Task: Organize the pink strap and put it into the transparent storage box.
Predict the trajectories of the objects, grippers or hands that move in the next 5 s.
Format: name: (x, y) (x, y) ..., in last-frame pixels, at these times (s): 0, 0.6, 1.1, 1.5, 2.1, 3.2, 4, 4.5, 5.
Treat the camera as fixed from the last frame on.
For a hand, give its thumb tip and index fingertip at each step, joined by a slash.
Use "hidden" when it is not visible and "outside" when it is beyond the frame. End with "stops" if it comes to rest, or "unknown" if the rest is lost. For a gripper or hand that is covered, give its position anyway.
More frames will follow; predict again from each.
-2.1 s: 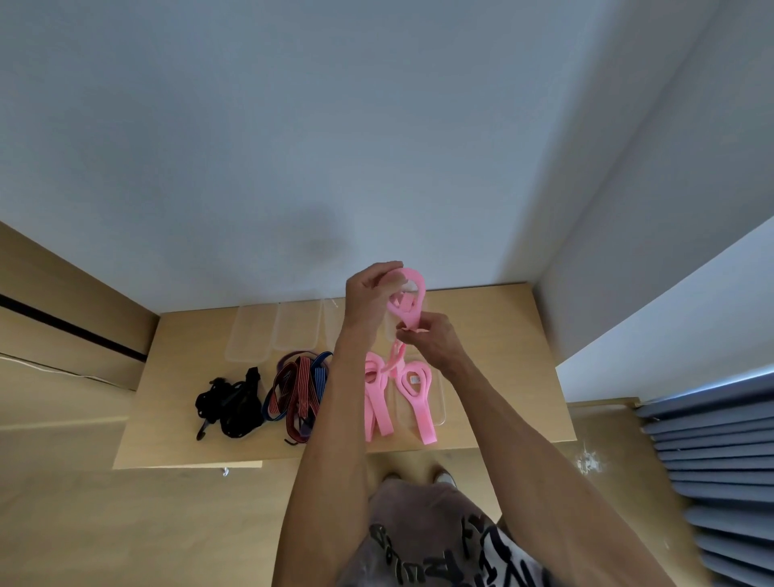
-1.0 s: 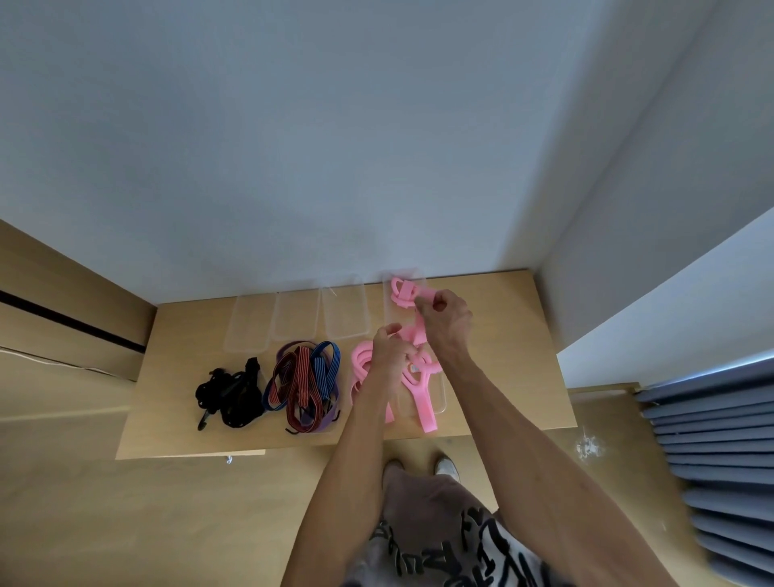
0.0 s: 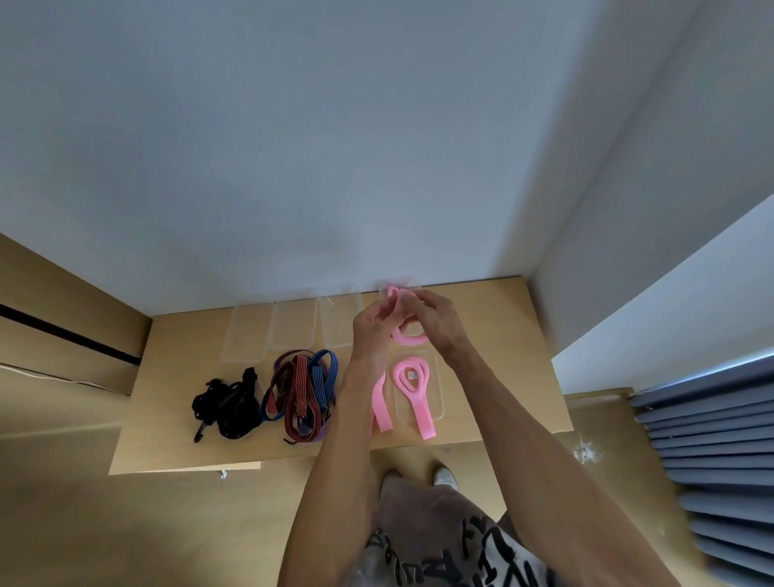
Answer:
pink figure-eight resistance strap: (405, 318) (400, 321) (411, 328) (409, 327) (406, 329) (390, 336) (395, 337) (394, 329) (399, 337)
left hand: (409, 304)/(409, 302) (388, 305)/(406, 310) (421, 352)/(419, 356) (396, 349)/(408, 351) (405, 339)/(406, 354) (386, 323)/(387, 324) (393, 316)/(398, 330) (405, 343)/(396, 327) (385, 315)/(396, 333)
right hand: (407, 295)/(397, 306) (408, 291)/(408, 304) (428, 283)/(417, 302) (411, 297)/(413, 296) (414, 317)/(413, 298) (388, 340)/(398, 304) (399, 338)/(400, 332) (398, 329)/(398, 325) (406, 318)/(402, 326)

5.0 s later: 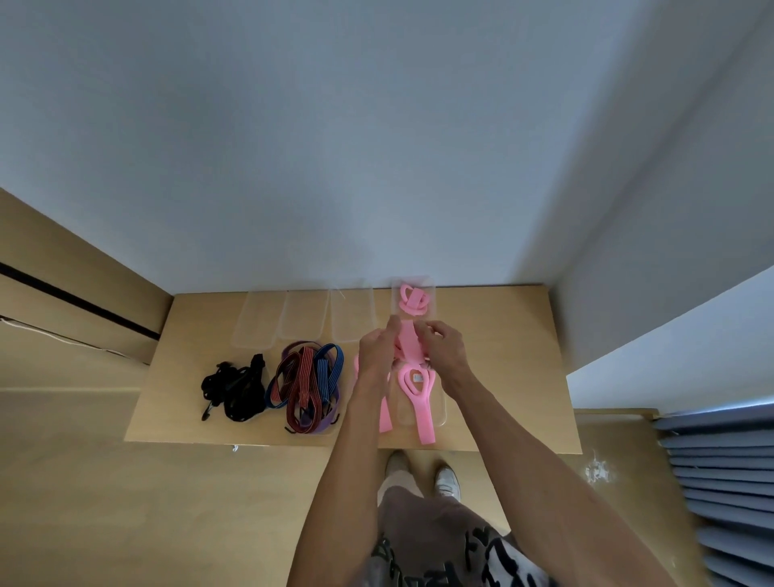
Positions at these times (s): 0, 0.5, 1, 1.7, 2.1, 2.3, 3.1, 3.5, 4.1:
pink figure-eight resistance strap: (409, 341) (410, 307) (412, 300) (403, 302) (408, 299) (409, 310) (405, 305) stops
left hand: (396, 317)/(406, 336) (408, 306)/(406, 310) (415, 306)/(415, 303) (407, 308)/(401, 288) (411, 313)/(402, 307) (405, 304)/(399, 300) (393, 293)/(391, 289) (398, 300)/(385, 289) (397, 300)/(400, 294)
right hand: (417, 321)/(412, 330) (420, 295)/(408, 302) (418, 302)/(424, 300) (411, 301)/(409, 285) (412, 312)/(415, 291) (413, 323)/(412, 296) (406, 303)/(410, 292) (410, 287)/(417, 292) (411, 293)/(411, 291)

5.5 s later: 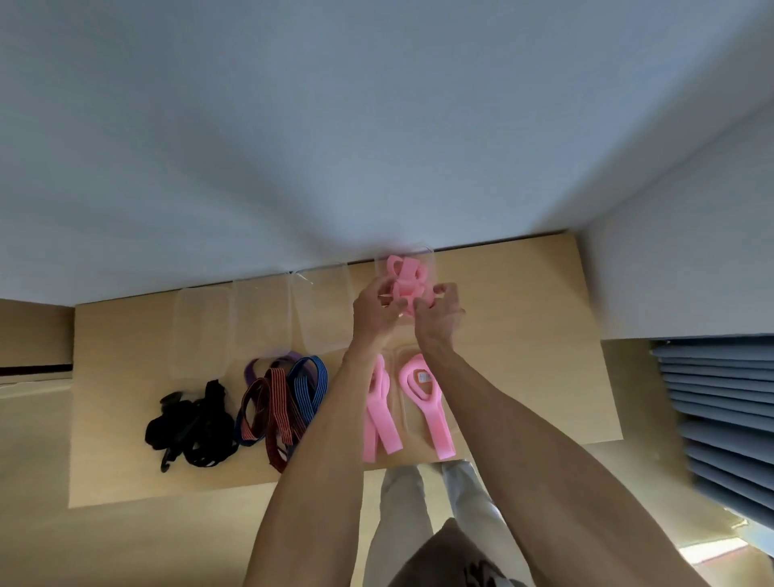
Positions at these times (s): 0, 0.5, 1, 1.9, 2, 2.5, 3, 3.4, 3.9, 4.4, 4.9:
pink figure-eight resistance strap: (409, 290) (408, 295) (411, 299) (410, 290) (412, 294) (405, 306) (398, 309) (397, 306) (393, 309) (397, 312) (392, 308)
left hand: (404, 301)/(402, 284) (398, 304)/(395, 289) (389, 291)/(392, 287) (394, 286)/(398, 282) (393, 284)/(396, 280) (382, 297)/(383, 295) (388, 325)/(387, 313) (387, 316)/(380, 304) (386, 314)/(383, 301) (379, 316)/(383, 308) (387, 360)/(391, 347)
right hand: (424, 302)/(434, 292) (418, 311)/(424, 309) (431, 312)/(429, 300) (425, 312)/(429, 295) (423, 307)/(430, 286) (414, 320)/(421, 306) (404, 320)/(406, 317) (405, 311)/(404, 310) (408, 317)/(404, 307) (419, 335)/(413, 328) (447, 387)/(452, 368)

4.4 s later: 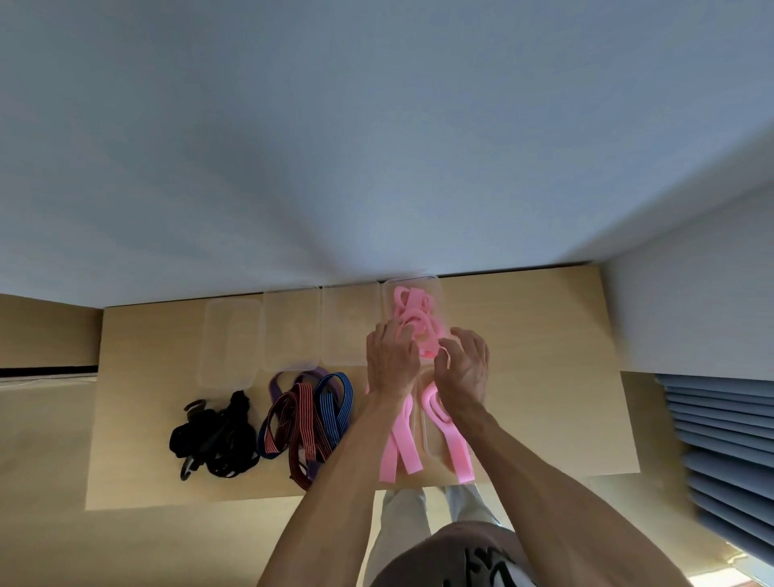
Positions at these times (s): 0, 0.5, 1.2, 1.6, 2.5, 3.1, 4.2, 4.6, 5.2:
pink figure-eight resistance strap: (449, 430) (449, 430) (455, 395) (457, 402) (467, 395) (502, 421) (420, 502) (517, 558) (501, 517)
transparent plastic box lid: (437, 424) (437, 424) (437, 424) (468, 417) (471, 402) (460, 390) stops
left hand: (408, 338)/(411, 330) (416, 382)/(420, 370) (438, 392)/(438, 388) (442, 394)/(442, 397) (467, 374)/(473, 364) (493, 426)/(485, 390) (394, 472)/(412, 453) (469, 514)/(491, 524) (453, 470)/(499, 448)
right hand: (447, 359)/(441, 352) (473, 412)/(477, 393) (465, 414)/(465, 403) (464, 404)/(470, 397) (480, 383)/(488, 378) (533, 393)/(519, 379) (443, 452)/(435, 438) (521, 465)/(532, 483) (529, 470)/(527, 481)

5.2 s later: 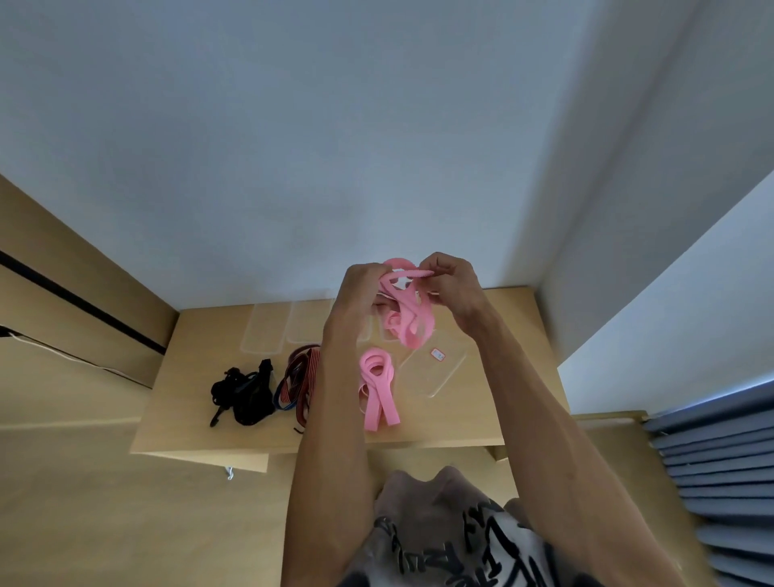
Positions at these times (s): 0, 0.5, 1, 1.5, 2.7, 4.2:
pink figure-eight resistance strap: (409, 299) (391, 294) (385, 277) (396, 294) (394, 279) (405, 309)
left hand: (388, 281)/(410, 274) (368, 252)/(379, 256) (364, 245)/(375, 243) (392, 292)/(396, 291) (388, 269)/(392, 270) (397, 331)/(404, 298)
right hand: (428, 292)/(421, 284) (412, 296)/(392, 296) (388, 313)/(391, 283) (406, 295)/(398, 275) (415, 304)/(403, 281) (414, 287)/(417, 291)

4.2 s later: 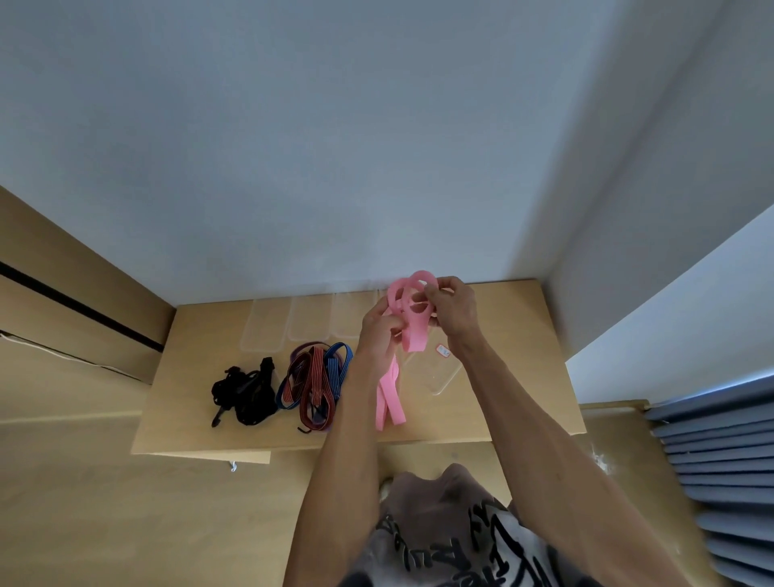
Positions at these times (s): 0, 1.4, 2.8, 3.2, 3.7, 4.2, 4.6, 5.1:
pink figure-eight resistance strap: (414, 310) (411, 308) (403, 304) (396, 303) (395, 306) (398, 275) (400, 267) (405, 270)
left hand: (405, 332)/(412, 297) (400, 322)/(407, 302) (400, 305)/(402, 291) (390, 305)/(391, 291) (384, 320)/(395, 300) (400, 264)/(404, 262) (385, 273)/(392, 260) (400, 261)/(401, 250)
right hand: (423, 286)/(426, 291) (429, 284)/(431, 283) (425, 283)/(414, 278) (413, 287)/(409, 280) (402, 297)/(402, 284) (412, 271)/(405, 264) (406, 264)/(408, 257) (407, 262)/(410, 251)

